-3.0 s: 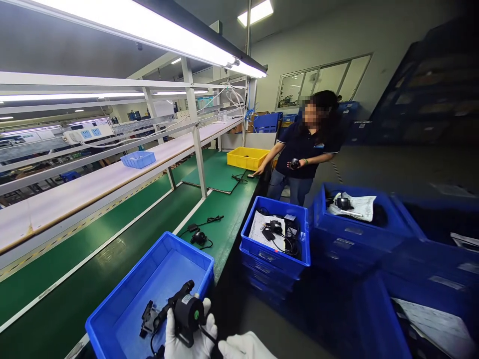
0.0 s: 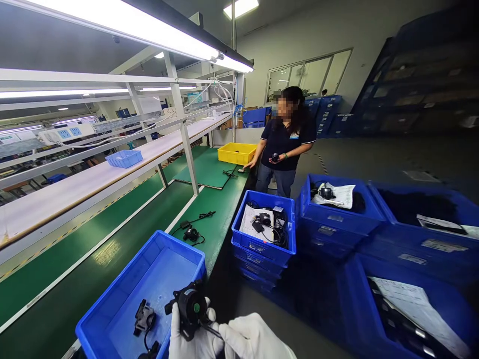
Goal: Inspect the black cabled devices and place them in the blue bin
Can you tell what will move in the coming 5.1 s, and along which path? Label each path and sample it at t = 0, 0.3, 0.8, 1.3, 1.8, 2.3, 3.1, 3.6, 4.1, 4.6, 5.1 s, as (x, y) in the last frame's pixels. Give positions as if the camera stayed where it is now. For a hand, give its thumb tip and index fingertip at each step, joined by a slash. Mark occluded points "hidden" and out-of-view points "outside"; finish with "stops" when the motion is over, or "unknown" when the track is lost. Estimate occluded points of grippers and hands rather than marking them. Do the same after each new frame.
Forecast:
black pump with cable and adapter: (191, 306) (190, 306) (190, 307) (191, 310) (191, 314) (196, 310) (195, 304) (199, 299) (202, 302) stops
left hand: (188, 303)/(205, 300) (184, 303)/(204, 296) (186, 304)/(205, 302) (188, 306)/(210, 307) (187, 310)/(206, 310) (192, 308)/(216, 307) (190, 299)/(216, 302) (192, 294)/(220, 302) (187, 297)/(221, 305) (189, 293)/(223, 302) (188, 292)/(224, 302)
right hand: (217, 324)/outside (214, 326)/outside (216, 326)/outside (216, 328)/outside (216, 338)/outside (220, 322)/(233, 356) (217, 298)/(228, 329) (225, 294)/(236, 323) (229, 301)/(243, 332) (228, 303)/(243, 336) (229, 306)/(247, 340)

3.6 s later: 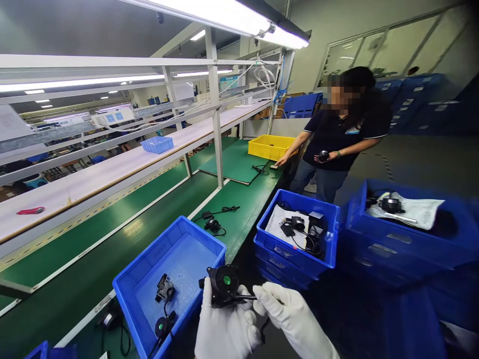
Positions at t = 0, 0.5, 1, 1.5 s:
right hand: (254, 286)/(262, 315) (259, 293)/(271, 326) (259, 295)/(271, 329) (260, 297)/(275, 335)

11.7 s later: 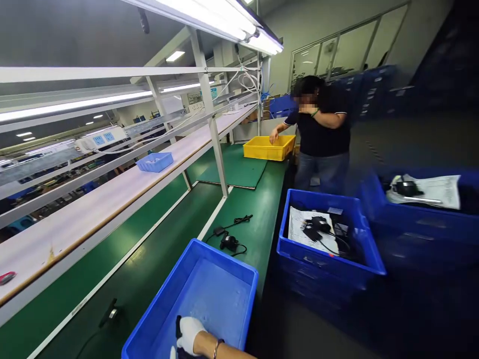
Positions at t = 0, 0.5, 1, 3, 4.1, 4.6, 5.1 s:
black pump with cable and adapter: (182, 334) (165, 336) (144, 352) outside (332, 356) (310, 324) (320, 355)
right hand: (176, 349)/(181, 336) (172, 358)/(167, 336) outside outside outside/(290, 312) (316, 347)/(285, 298) outside/(284, 315)

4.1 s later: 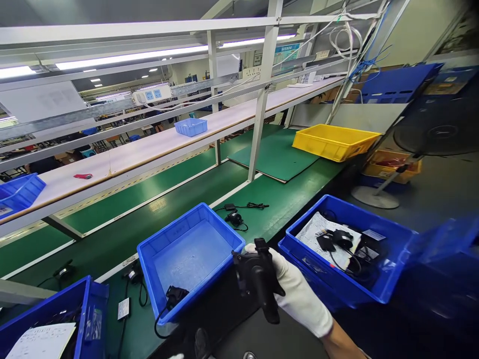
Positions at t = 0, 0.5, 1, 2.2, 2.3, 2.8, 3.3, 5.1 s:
black pump with cable and adapter: (258, 277) (260, 268) (252, 279) (245, 277) (248, 274) (238, 247) (159, 194) (135, 228)
right hand: (251, 280)/(246, 252) (252, 273)/(250, 247) (248, 285)/(244, 257) (237, 285)/(233, 253) (240, 282)/(234, 252) unknown

